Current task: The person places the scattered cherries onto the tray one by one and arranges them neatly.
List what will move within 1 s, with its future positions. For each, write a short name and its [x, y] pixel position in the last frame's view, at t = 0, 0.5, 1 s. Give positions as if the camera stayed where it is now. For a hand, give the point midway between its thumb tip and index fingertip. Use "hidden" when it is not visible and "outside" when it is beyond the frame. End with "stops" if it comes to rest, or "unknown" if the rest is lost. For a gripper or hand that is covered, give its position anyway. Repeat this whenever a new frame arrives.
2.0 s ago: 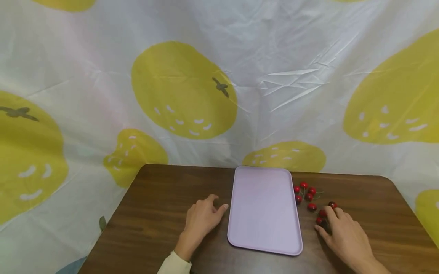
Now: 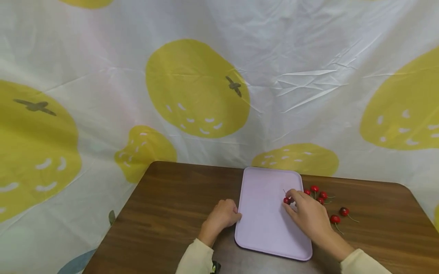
dark red cherry: [287, 201] [268, 189] [260, 180]
right hand: [284, 198] [266, 187] [258, 180]

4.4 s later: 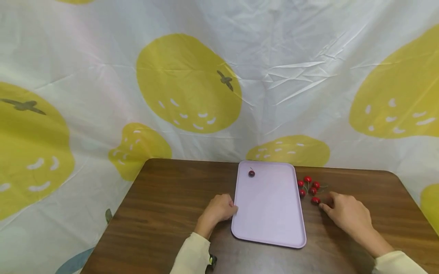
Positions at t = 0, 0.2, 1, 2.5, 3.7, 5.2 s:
red cherry: hidden hidden [313, 183] [263, 174] stops
right hand: [321, 201] [322, 203] [306, 187] [261, 174] [258, 171] [330, 188]

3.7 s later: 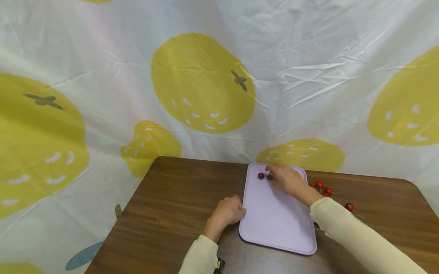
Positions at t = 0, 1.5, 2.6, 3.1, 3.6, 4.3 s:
dark red cherry: [349, 207] hidden [340, 188] [310, 180] [291, 177] [282, 179]
right hand: [268, 174] [343, 195] [332, 188] [305, 178] [287, 175] [279, 178]

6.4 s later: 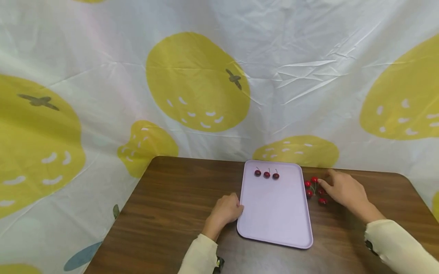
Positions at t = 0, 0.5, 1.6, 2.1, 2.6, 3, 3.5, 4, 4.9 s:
red cherry: [322, 186] [322, 186] [307, 175] [276, 175] [260, 182] [259, 184] stops
right hand: [318, 175] [317, 181] [302, 172] [272, 174] [258, 181] [257, 184] [257, 184] [256, 183] [261, 181]

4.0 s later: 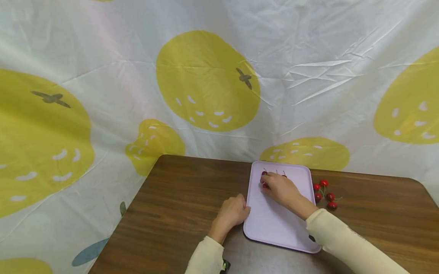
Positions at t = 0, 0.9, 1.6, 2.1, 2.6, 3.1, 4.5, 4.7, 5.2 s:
red cherry: [330, 196] [330, 196] hidden hidden [329, 196] [331, 195] [281, 187] [277, 187] [275, 188]
right hand: [263, 184] [269, 182] [314, 175] [325, 184] [323, 189] [325, 190] [279, 185] [275, 186] [273, 187]

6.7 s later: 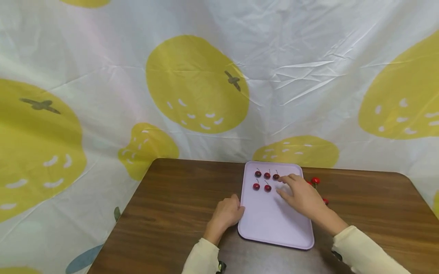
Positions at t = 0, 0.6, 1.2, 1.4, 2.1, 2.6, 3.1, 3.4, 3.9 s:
red cherry: [325, 201] [325, 201] [325, 201] [324, 201] [323, 195] [311, 190] [292, 190] [285, 190] [280, 190]
right hand: [277, 182] [303, 185] [315, 198] [316, 199] [317, 194] [306, 190] [289, 188] [282, 189] [277, 189]

